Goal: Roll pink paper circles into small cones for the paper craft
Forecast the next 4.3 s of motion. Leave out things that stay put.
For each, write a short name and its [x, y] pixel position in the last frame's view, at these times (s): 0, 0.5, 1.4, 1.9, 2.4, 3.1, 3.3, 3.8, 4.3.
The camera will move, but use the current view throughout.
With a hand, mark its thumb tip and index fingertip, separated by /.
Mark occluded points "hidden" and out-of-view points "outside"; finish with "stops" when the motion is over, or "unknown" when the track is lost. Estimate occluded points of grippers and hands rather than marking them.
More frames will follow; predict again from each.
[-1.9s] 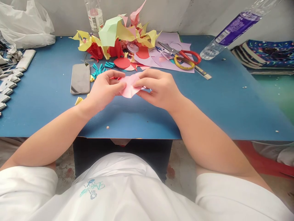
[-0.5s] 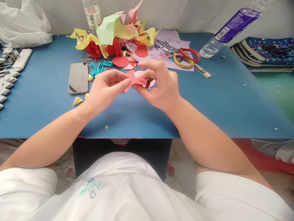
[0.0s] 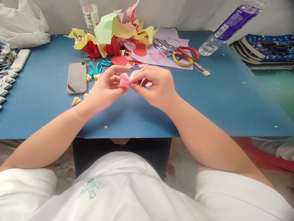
pink paper circle: [125, 82] [127, 84] [130, 90] [130, 91] [132, 88] [131, 83] [129, 81] [123, 86] [119, 81]
left hand: [133, 92]/[130, 75] [132, 90]/[129, 91] [130, 85]/[128, 85] [134, 86]/[126, 83] [132, 86]/[126, 82] [130, 83]/[126, 84] [128, 76]/[126, 76] [122, 91]/[122, 79] [123, 87]/[122, 79]
right hand: [125, 87]/[129, 86] [127, 89]/[129, 90] [125, 86]/[129, 93] [123, 94]/[134, 98] [124, 92]/[136, 96] [127, 87]/[132, 91] [130, 84]/[132, 88] [138, 83]/[141, 78] [151, 86]/[153, 86]

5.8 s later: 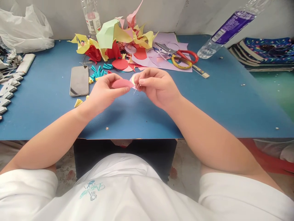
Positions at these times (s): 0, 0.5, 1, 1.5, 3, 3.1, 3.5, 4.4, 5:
thin metal rolling needle: [137, 88] [140, 80] [147, 78] [145, 78] [143, 75] [142, 75] [144, 76] [142, 76] [141, 75]
left hand: [130, 91]/[125, 88] [134, 93]/[127, 87] [135, 92]/[126, 85] [134, 95]/[127, 94] [132, 91]/[122, 95] [132, 91]/[125, 94] [136, 95]/[130, 97] [136, 91]/[128, 95] [133, 92]/[127, 94]
right hand: [134, 81]/[143, 84] [132, 85]/[140, 85] [126, 90]/[136, 93] [127, 91]/[135, 91] [128, 87]/[135, 91] [127, 88]/[135, 92] [130, 91]/[135, 93] [129, 89]/[132, 88] [128, 87]/[132, 89]

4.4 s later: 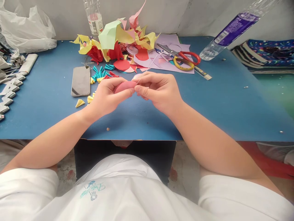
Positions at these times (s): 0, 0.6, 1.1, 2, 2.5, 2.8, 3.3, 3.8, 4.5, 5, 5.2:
pink paper circle: [125, 87] [126, 87] [127, 87] [128, 87] [128, 86] [129, 88] [127, 86] [128, 87] [128, 89] [128, 91] [129, 92]
left hand: [137, 92]/[129, 96] [134, 92]/[128, 95] [137, 91]/[130, 96] [142, 92]/[121, 99] [136, 91]/[123, 99] [140, 93]/[123, 99] [136, 92]/[116, 96] [139, 93]/[121, 98] [135, 93]/[122, 98] [131, 96]/[126, 101] [136, 94]/[131, 101]
right hand: [131, 90]/[133, 89] [130, 88]/[134, 90] [133, 88]/[136, 91] [134, 89]/[136, 94] [134, 87]/[138, 92] [134, 88]/[141, 92] [131, 88]/[135, 90] [129, 89]/[138, 90] [130, 90]/[133, 92] [126, 93]/[133, 93] [127, 94]/[134, 94]

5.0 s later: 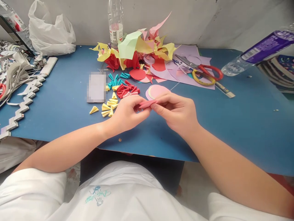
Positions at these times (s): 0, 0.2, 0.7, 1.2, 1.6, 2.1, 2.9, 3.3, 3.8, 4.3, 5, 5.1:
thin metal rolling needle: [168, 93] [170, 93] [170, 95] [164, 95] [163, 96] [166, 95] [164, 96] [160, 101] [153, 100] [156, 99] [153, 103] [153, 103]
left hand: [149, 109]/[142, 113] [155, 108]/[148, 114] [152, 112]/[147, 116] [148, 112]/[141, 117] [146, 113]/[140, 118] [147, 113]/[142, 118] [144, 114]/[137, 115] [143, 112]/[143, 109] [146, 113]/[143, 113] [149, 110]/[147, 112] stops
right hand: [146, 107]/[152, 107] [147, 108]/[153, 108] [148, 109]/[155, 110] [150, 109]/[150, 110] [147, 110]/[150, 111] [146, 109]/[150, 111] [153, 98]/[156, 103] [154, 97]/[160, 94] [141, 111]/[148, 108] [148, 104]/[150, 104] [144, 105]/[147, 110] [145, 106]/[147, 110]

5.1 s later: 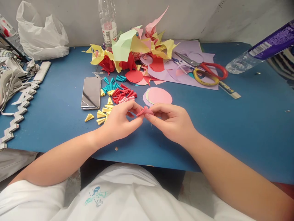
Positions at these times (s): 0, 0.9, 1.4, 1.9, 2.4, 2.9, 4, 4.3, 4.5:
pink paper circle: [145, 112] [143, 113] [142, 111] [142, 112] [139, 108] [139, 110] [139, 110] [140, 112] [141, 113]
thin metal rolling needle: [150, 111] [151, 109] [152, 108] [152, 108] [161, 103] [153, 106] [155, 106] [156, 106] hidden
left hand: [144, 117]/[140, 116] [143, 117]/[142, 118] [145, 115]/[144, 114] [145, 117]/[143, 114] [140, 113]/[137, 103] [146, 117]/[137, 108] [144, 119]/[135, 109] [147, 121]/[136, 112] [148, 122]/[142, 116]
right hand: [141, 115]/[144, 118] [146, 114]/[147, 119] [147, 113]/[148, 119] [146, 113]/[147, 119] [153, 104]/[172, 92] [145, 111]/[155, 94] [148, 111]/[150, 104] [141, 119]/[146, 119] [141, 118]/[147, 120]

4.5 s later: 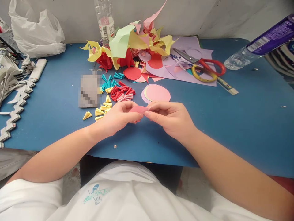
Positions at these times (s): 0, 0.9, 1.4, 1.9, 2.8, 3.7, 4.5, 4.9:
left hand: [146, 119]/[140, 114] [149, 118]/[140, 119] [154, 118]/[138, 121] [149, 115]/[146, 115] [152, 117]/[142, 118] [150, 111]/[146, 113] [148, 114]/[138, 119] [149, 114]/[143, 117]
right hand: [139, 115]/[145, 116] [141, 113]/[148, 116] [142, 113]/[150, 118] [142, 112]/[145, 113] [141, 114]/[149, 115] [142, 109]/[147, 111] [145, 112]/[147, 113] [142, 113]/[148, 115]

